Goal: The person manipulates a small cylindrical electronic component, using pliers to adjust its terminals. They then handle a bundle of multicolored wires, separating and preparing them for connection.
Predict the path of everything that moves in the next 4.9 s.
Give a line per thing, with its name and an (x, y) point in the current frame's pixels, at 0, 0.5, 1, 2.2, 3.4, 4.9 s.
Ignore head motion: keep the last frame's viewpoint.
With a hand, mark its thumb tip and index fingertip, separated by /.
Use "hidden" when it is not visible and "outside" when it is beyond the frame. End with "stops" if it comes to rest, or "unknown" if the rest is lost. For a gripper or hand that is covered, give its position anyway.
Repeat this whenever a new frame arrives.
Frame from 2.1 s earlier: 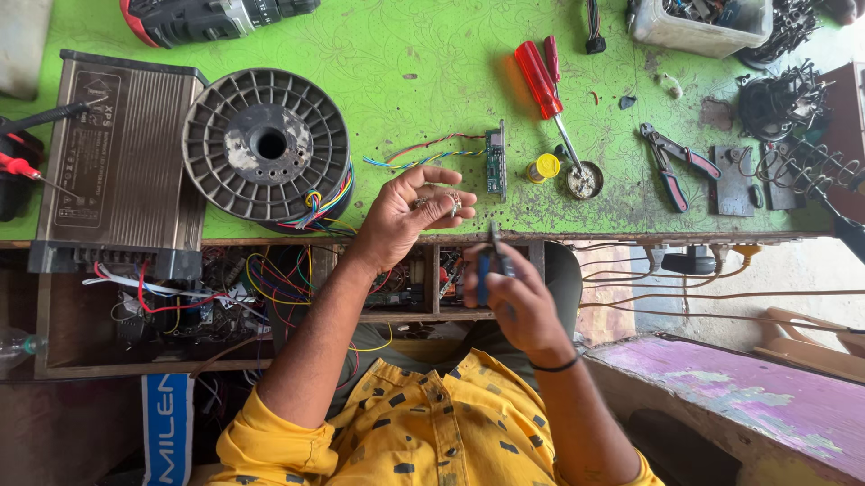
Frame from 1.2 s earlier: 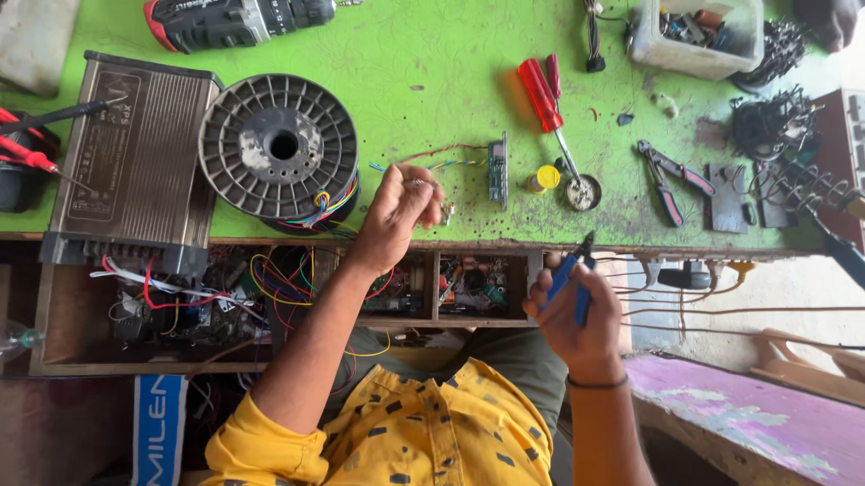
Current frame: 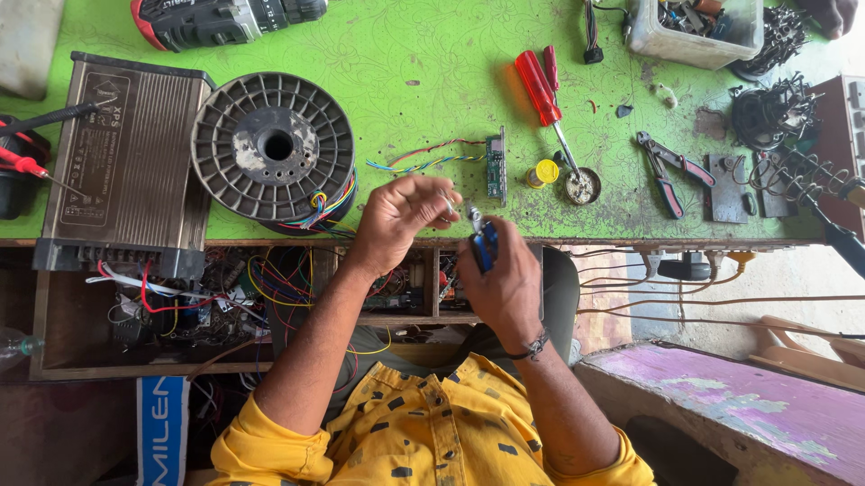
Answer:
blue-handled wire cutters: (482, 239) (635, 189) stops
small metal potentiometer: (451, 207) (429, 198) (410, 191) (444, 199) (438, 202) (427, 206)
small metal potentiometer: (444, 208) (444, 208) (450, 205) hidden (433, 190) (433, 190)
left hand: (437, 198)/(447, 184) (436, 214)/(432, 195) (424, 196)/(415, 173) (436, 198)/(440, 199) (426, 199)/(435, 203) (422, 200)/(428, 207)
right hand: (467, 246)/(491, 221) (613, 194)/(662, 178) (449, 215)/(453, 193) (445, 211)/(450, 184) (442, 215)/(440, 193) (434, 221)/(432, 195)

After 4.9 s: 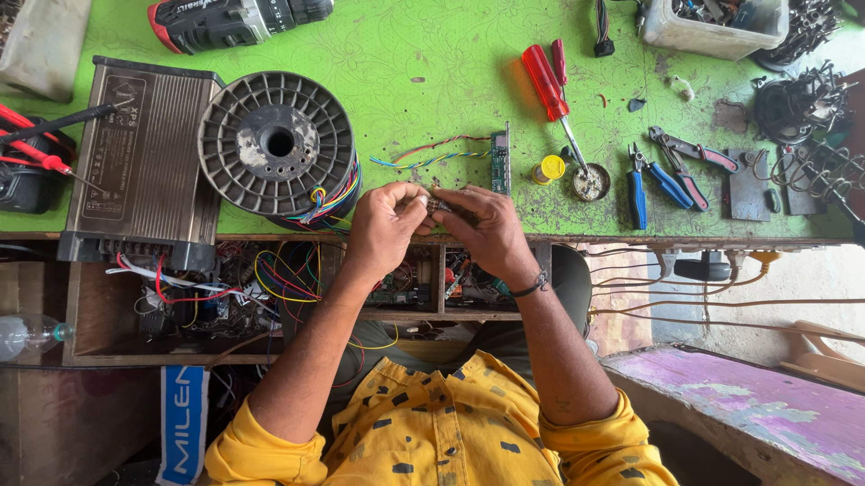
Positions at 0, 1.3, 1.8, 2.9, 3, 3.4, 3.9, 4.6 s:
left hand: (426, 196)/(433, 204) (431, 211)/(434, 208) stops

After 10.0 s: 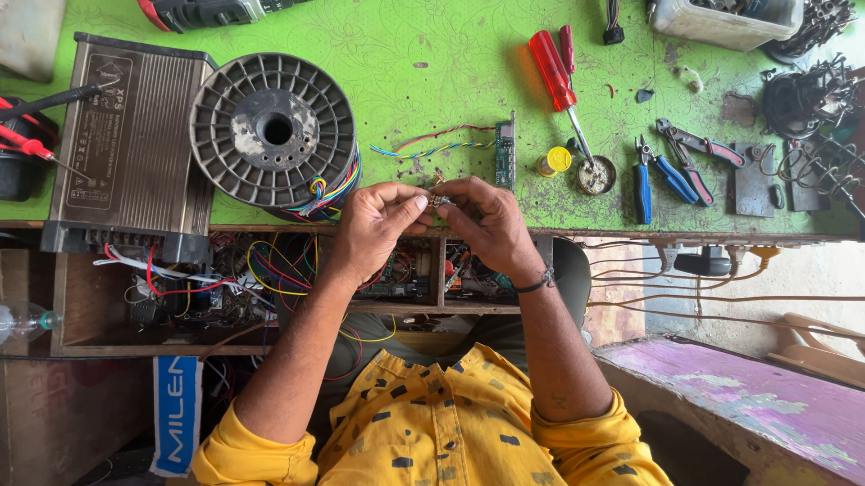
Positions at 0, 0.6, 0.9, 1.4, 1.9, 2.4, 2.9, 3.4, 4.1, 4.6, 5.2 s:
small metal potentiometer: (438, 201) (437, 200) (438, 201) (439, 204) (439, 199) (431, 180) (433, 168) (423, 170) (427, 170) (428, 158) (422, 148)
wooden drawer with compartments: (438, 273) (438, 273) (438, 273) (438, 273) (438, 273) (438, 273) (438, 273) (442, 274) (450, 283) (439, 312) (438, 311)
left hand: (421, 199)/(431, 198) (421, 199)/(430, 199) (421, 199)/(430, 198) (422, 199)/(431, 201) (437, 215)/(436, 190) (431, 194)/(432, 166) (432, 179)/(433, 160) (431, 179)/(430, 171) (448, 173)/(456, 162) (432, 159)/(445, 147) (428, 149)/(443, 141)
right hand: (442, 210)/(438, 192) (442, 210)/(439, 192) (442, 211)/(439, 193) (440, 214)/(436, 196) (448, 203)/(448, 197) (633, 198)/(620, 188) (620, 208)/(642, 187) (455, 334)/(462, 301) (471, 329)/(474, 316) (478, 356)/(480, 348) (487, 255)/(472, 240)

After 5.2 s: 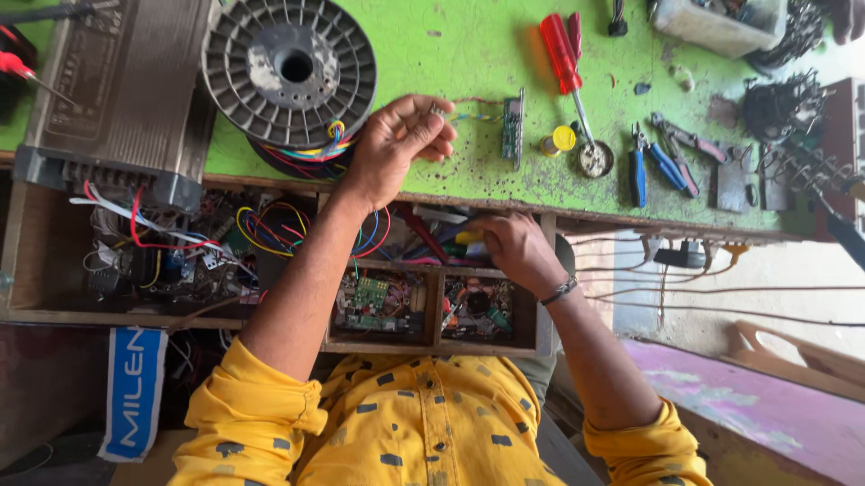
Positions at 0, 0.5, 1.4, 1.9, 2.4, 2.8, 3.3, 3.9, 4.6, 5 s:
small metal potentiometer: (437, 111) (439, 116) (439, 112) (440, 122) (441, 131) (442, 138) (449, 135) (446, 125) (432, 133) (442, 134)
wooden drawer with compartments: (432, 288) (432, 288) (432, 288) (431, 323) (432, 292) stops
right hand: (483, 234)/(469, 218) (464, 236)/(489, 228) (446, 233)/(472, 206) (422, 333)/(448, 309) (465, 216)/(470, 203) (448, 202)/(457, 175) (469, 201)/(467, 187) (493, 237)/(489, 215) (502, 248)/(506, 238) (531, 277)/(547, 295)

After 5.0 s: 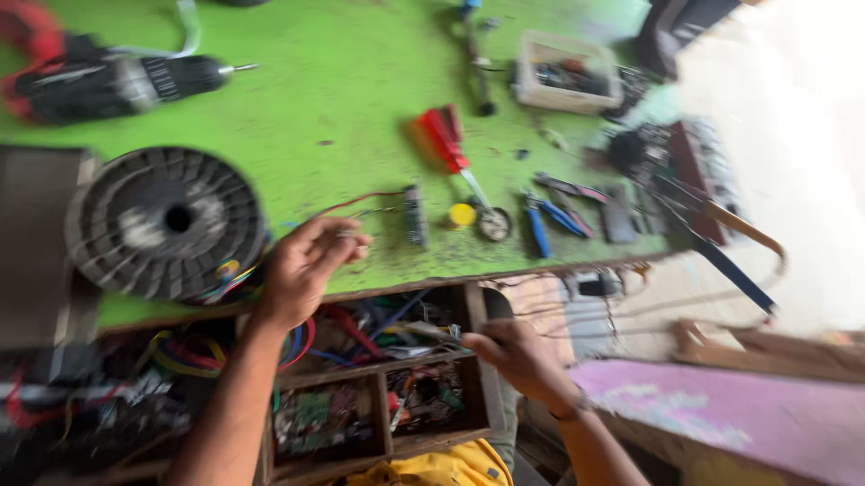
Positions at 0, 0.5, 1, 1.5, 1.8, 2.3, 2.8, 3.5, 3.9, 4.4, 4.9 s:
small metal potentiometer: (347, 234) (378, 248) (394, 323) (398, 332) (394, 331) (391, 337) stops
left hand: (346, 241)/(355, 228) (380, 263)/(385, 244) (393, 337)/(398, 317) (397, 346)/(401, 326) (393, 345)/(397, 325) stops
right hand: (466, 343)/(487, 356) (470, 336)/(446, 358) (469, 343)/(495, 344) (473, 346)/(497, 344) (470, 354)/(497, 355) (470, 354)/(500, 356) (466, 359)/(494, 357) (461, 361)/(486, 355) (460, 369)/(487, 365) (465, 362)/(489, 353) (464, 363)/(492, 359)

